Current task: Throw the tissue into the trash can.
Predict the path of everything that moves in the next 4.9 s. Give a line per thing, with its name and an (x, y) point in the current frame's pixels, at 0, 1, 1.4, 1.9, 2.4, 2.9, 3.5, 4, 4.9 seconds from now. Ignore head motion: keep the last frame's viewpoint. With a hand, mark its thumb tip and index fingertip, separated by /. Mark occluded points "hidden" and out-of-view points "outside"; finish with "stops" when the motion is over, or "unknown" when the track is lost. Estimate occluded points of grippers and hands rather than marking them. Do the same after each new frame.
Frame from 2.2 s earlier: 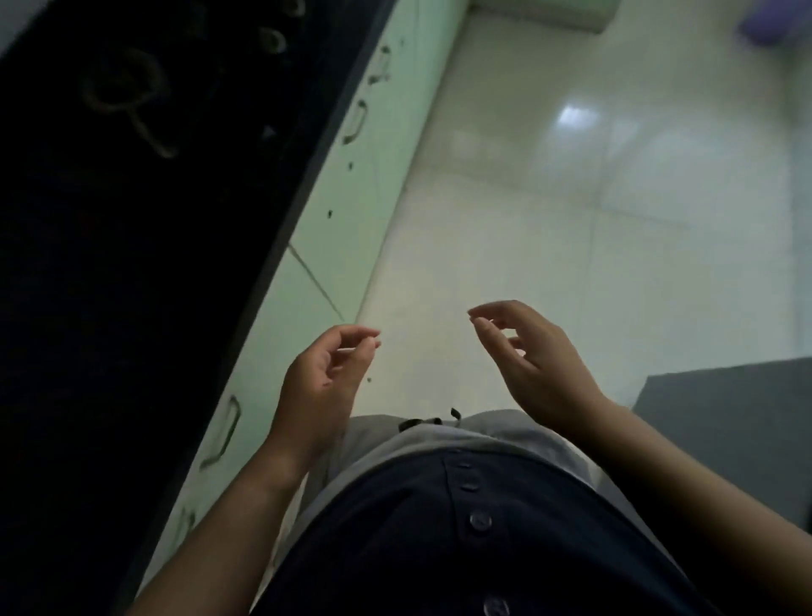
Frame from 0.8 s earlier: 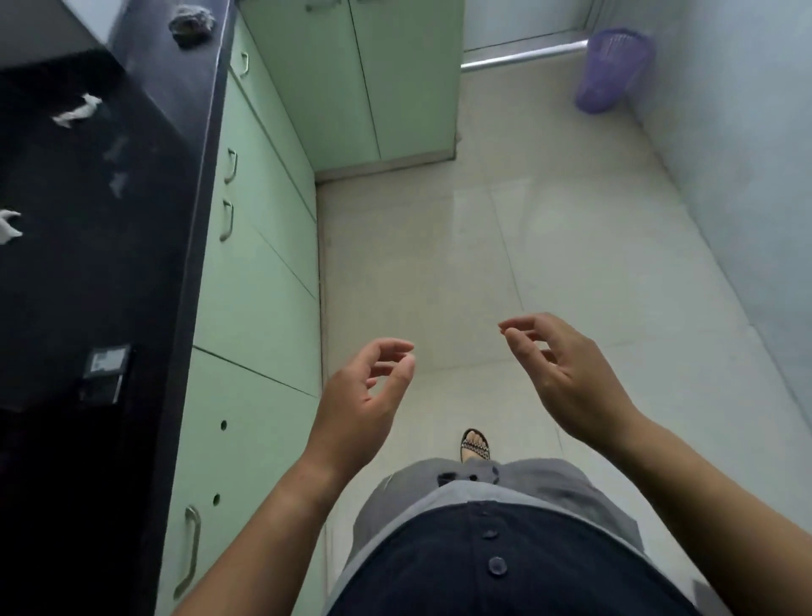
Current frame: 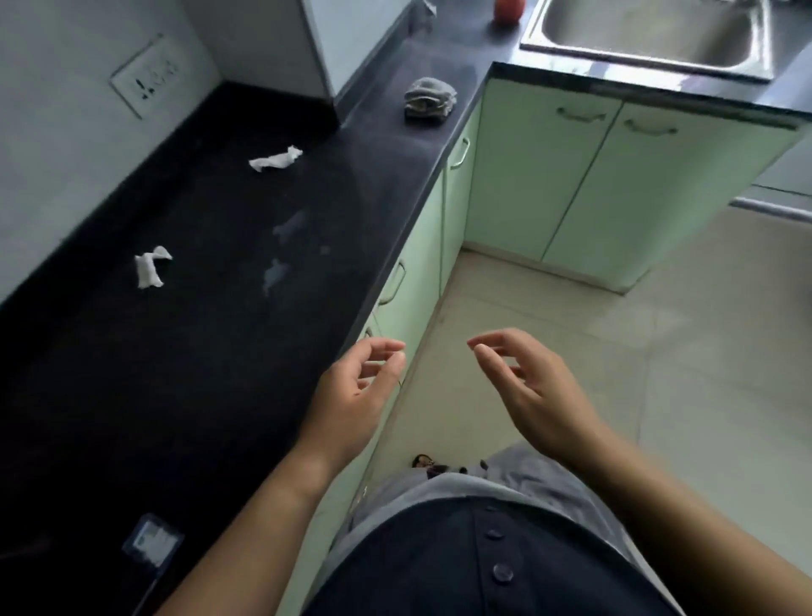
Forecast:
crumpled white tissue: (275, 160) (275, 160) (257, 168) (220, 207) hidden hidden hidden hidden outside
crumpled white tissue: (150, 265) (150, 265) (150, 265) (150, 265) (147, 280) (163, 300) (172, 281) (382, 226) outside
left hand: (403, 354)/(410, 349) (207, 248)/(200, 257) (205, 278)/(172, 283) (190, 275)/(175, 283) (155, 314)/(139, 316) (157, 318)/(140, 317) (154, 318)/(127, 317) (315, 252)/(313, 249) (809, 198)/(811, 197)
right hand: (480, 346)/(464, 343) (237, 170)/(237, 170) (246, 166)/(234, 154) (202, 199)/(199, 204) (142, 269)/(126, 268) (166, 290)/(154, 285) (155, 268)/(164, 273) (366, 229)/(376, 222) outside

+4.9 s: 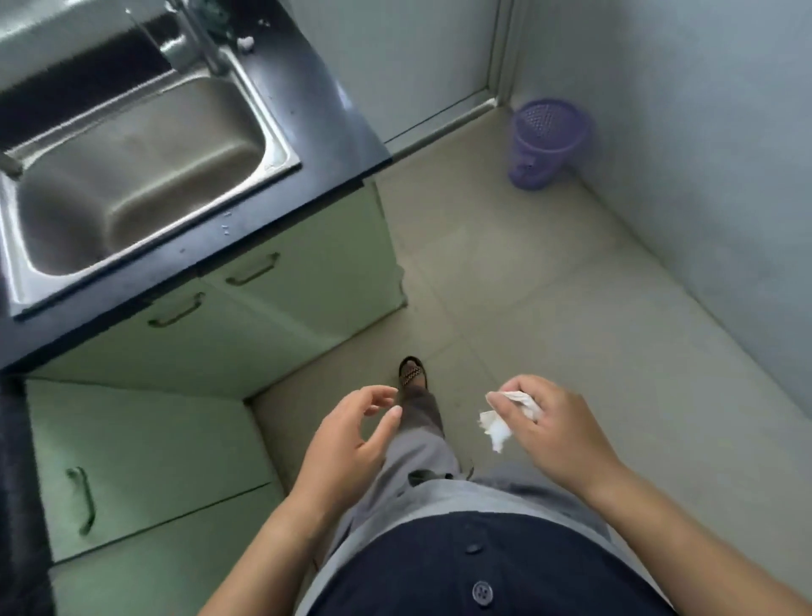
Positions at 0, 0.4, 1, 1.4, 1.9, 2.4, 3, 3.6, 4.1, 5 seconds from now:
crumpled white tissue: (523, 404) (574, 181) outside outside outside (565, 84) hidden hidden hidden hidden
crumpled white tissue: (497, 427) (543, 210) (668, 31) outside outside (557, 98) hidden hidden hidden hidden
left hand: (397, 409)/(401, 394) (456, 181)/(459, 178) (606, 2)/(605, 4) outside outside (520, 86)/(517, 86) (521, 112)/(517, 107) outside outside outside
right hand: (491, 397)/(500, 414) (547, 182)/(551, 199) (675, 5)/(676, 21) outside outside (556, 94)/(559, 94) (541, 124)/(548, 127) outside outside outside

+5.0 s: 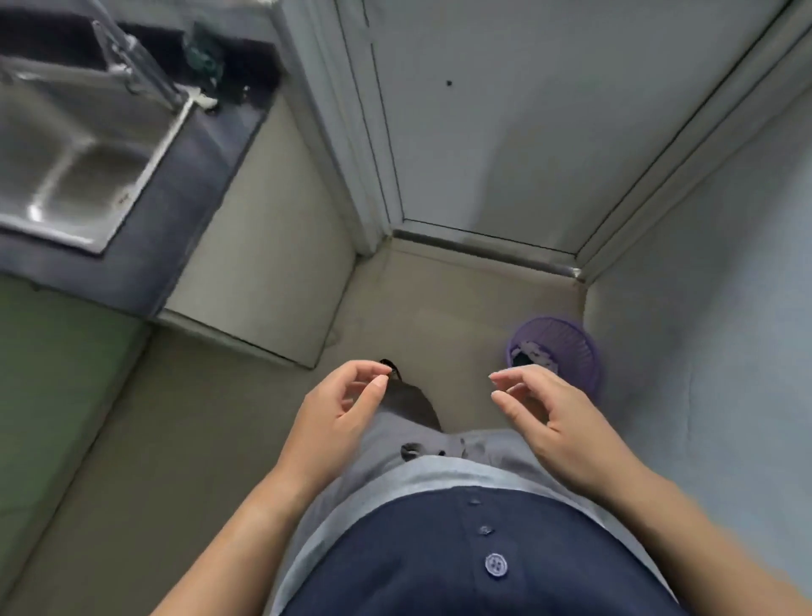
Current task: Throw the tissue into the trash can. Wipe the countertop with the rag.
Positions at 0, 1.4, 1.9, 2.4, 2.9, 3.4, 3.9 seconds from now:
left hand: (385, 378)/(398, 375) outside outside outside outside outside outside
right hand: (498, 398)/(485, 381) outside outside outside outside outside outside

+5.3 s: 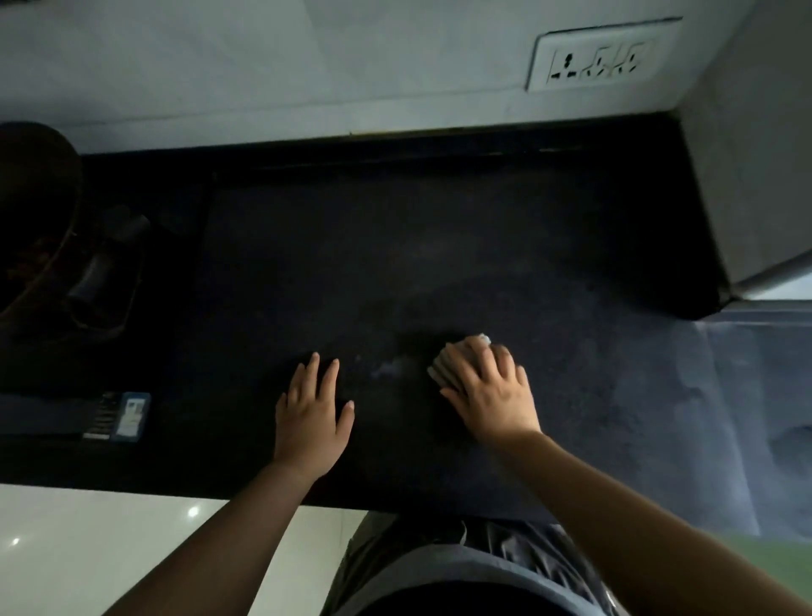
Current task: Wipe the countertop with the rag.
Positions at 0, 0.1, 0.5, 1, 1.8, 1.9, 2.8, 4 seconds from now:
folded gray rag: (457, 362) (476, 341) (447, 344) (412, 337) (374, 346) (358, 366) (428, 306) (488, 401)
left hand: (350, 403)/(334, 364) (350, 403)/(333, 361) (340, 403)/(324, 361) (282, 407)/(277, 365) (275, 418)/(278, 376) (274, 412)/(279, 370) (286, 337)/(291, 304) (355, 473)/(335, 431)
right hand: (446, 393)/(453, 352) (466, 363)/(477, 325) (440, 376)/(452, 334) (391, 346)/(414, 316) (348, 361)/(375, 332) (332, 386)/(357, 353) (408, 308)/(439, 290) (478, 423)/(494, 385)

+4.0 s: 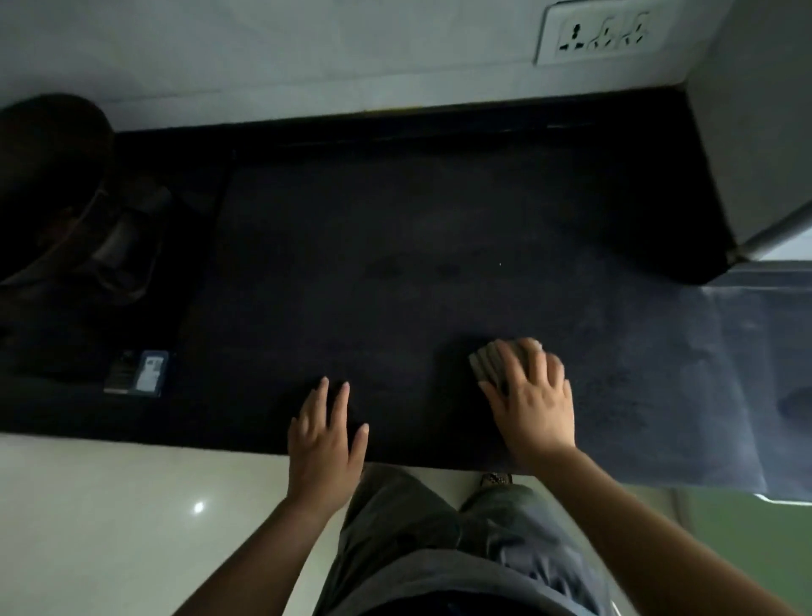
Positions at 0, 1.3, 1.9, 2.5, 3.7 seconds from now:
folded gray rag: (495, 362) (502, 256) (599, 354) (608, 388) outside
left hand: (365, 425)/(345, 389) (408, 394)/(390, 358) (485, 434)/(476, 390) (488, 437)/(477, 394) (790, 448)/(777, 397)
right hand: (485, 379)/(502, 344) (492, 264)/(513, 235) (589, 369)/(607, 338) (594, 403)/(619, 368) outside

